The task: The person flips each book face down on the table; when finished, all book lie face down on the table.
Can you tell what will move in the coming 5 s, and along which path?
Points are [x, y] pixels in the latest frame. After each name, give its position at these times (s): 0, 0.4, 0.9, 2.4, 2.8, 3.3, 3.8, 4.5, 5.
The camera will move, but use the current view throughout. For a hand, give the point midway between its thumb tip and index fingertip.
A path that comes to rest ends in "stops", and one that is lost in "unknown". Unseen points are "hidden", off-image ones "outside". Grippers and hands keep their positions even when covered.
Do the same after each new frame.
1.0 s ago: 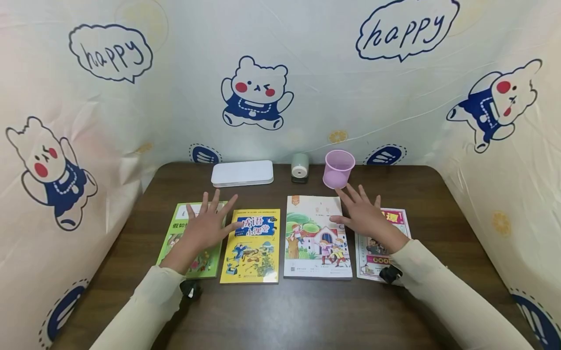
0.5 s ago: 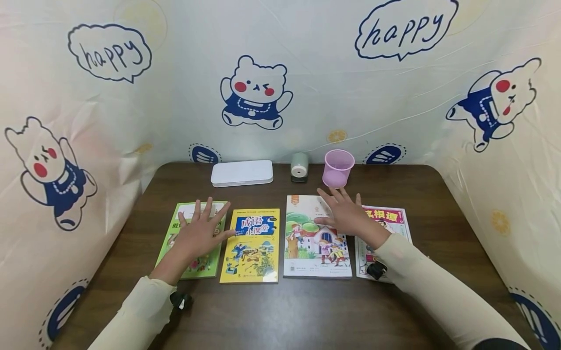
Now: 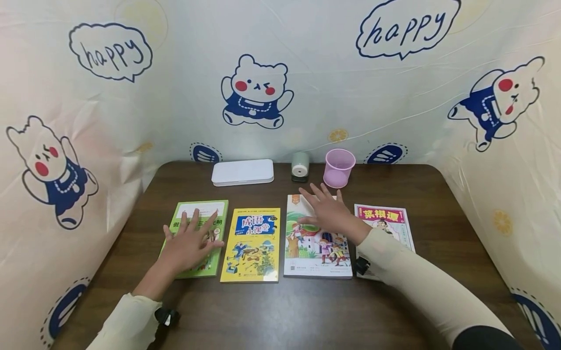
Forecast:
left hand: [211, 228] [201, 237] [191, 243] [161, 258] [161, 259] [162, 259] [160, 256] [156, 249] [157, 243]

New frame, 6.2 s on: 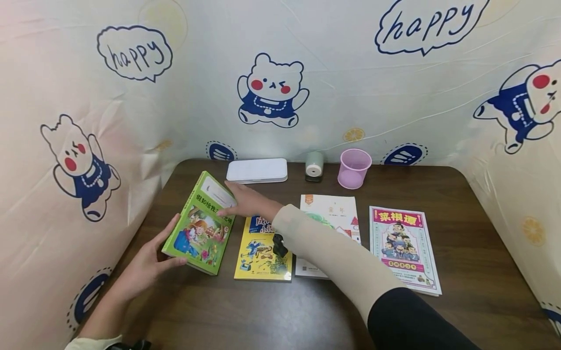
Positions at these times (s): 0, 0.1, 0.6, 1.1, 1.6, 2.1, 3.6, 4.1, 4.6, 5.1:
green book: [202, 223] [203, 223] [206, 222] [203, 223] [197, 223] [203, 220] [211, 232] stops
left hand: [174, 235] [175, 236] [181, 238] [181, 241] [176, 244] [187, 247] [210, 256] stops
right hand: [212, 196] [210, 193] [203, 180] [200, 180] [199, 182] [207, 185] [229, 205] [230, 206] stops

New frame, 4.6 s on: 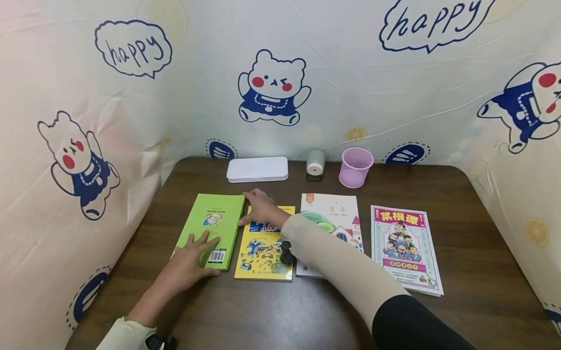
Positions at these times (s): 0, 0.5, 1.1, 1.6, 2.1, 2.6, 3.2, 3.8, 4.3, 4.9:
right hand: [232, 207] [232, 207] [236, 208] [249, 210] [265, 211] [277, 214] stops

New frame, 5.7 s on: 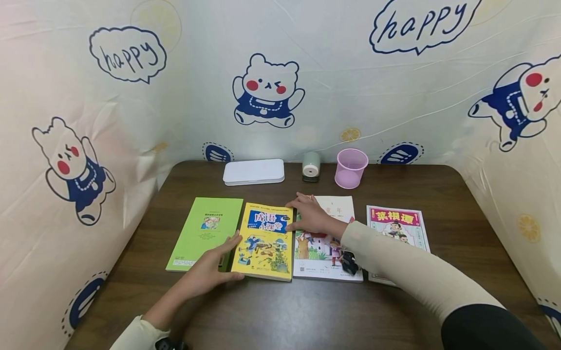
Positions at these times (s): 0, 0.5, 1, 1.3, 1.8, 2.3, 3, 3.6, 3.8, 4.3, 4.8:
yellow book: [265, 240] [265, 238] [267, 236] [266, 234] [265, 233] [261, 233] [254, 232] [248, 230] [248, 229] [256, 230] [261, 235]
left hand: [236, 254] [238, 247] [241, 245] [241, 244] [241, 243] [239, 242] [238, 246] [237, 250] [240, 251] [250, 250] [259, 256]
right hand: [276, 218] [277, 218] [276, 216] [275, 215] [268, 210] [258, 204] [249, 193] [246, 191] [247, 192] [257, 194] [265, 201]

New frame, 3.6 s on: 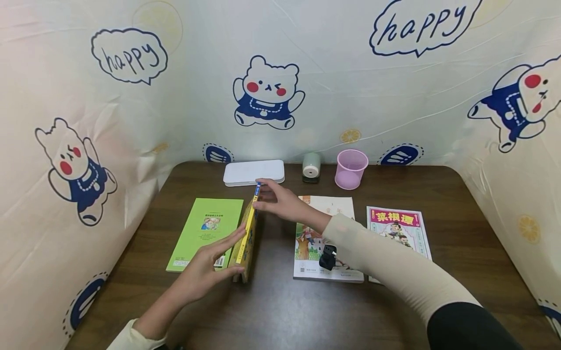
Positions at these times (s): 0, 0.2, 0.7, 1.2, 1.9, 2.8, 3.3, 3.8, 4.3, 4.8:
yellow book: [248, 230] [248, 230] [257, 231] [262, 235] stops
left hand: [238, 250] [240, 252] [251, 251] [259, 256] [263, 267] [260, 261] [261, 262] unknown
right hand: [246, 191] [248, 192] [257, 195] [265, 202] [275, 210] [279, 213] [280, 216] [279, 217] [283, 217] [295, 215]

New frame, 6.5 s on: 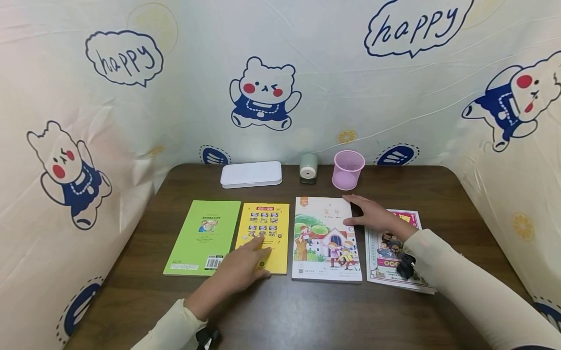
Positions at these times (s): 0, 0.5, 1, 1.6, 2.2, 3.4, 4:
left hand: [263, 263] [276, 258] [292, 261] [294, 263] [293, 261] [298, 242] [298, 242]

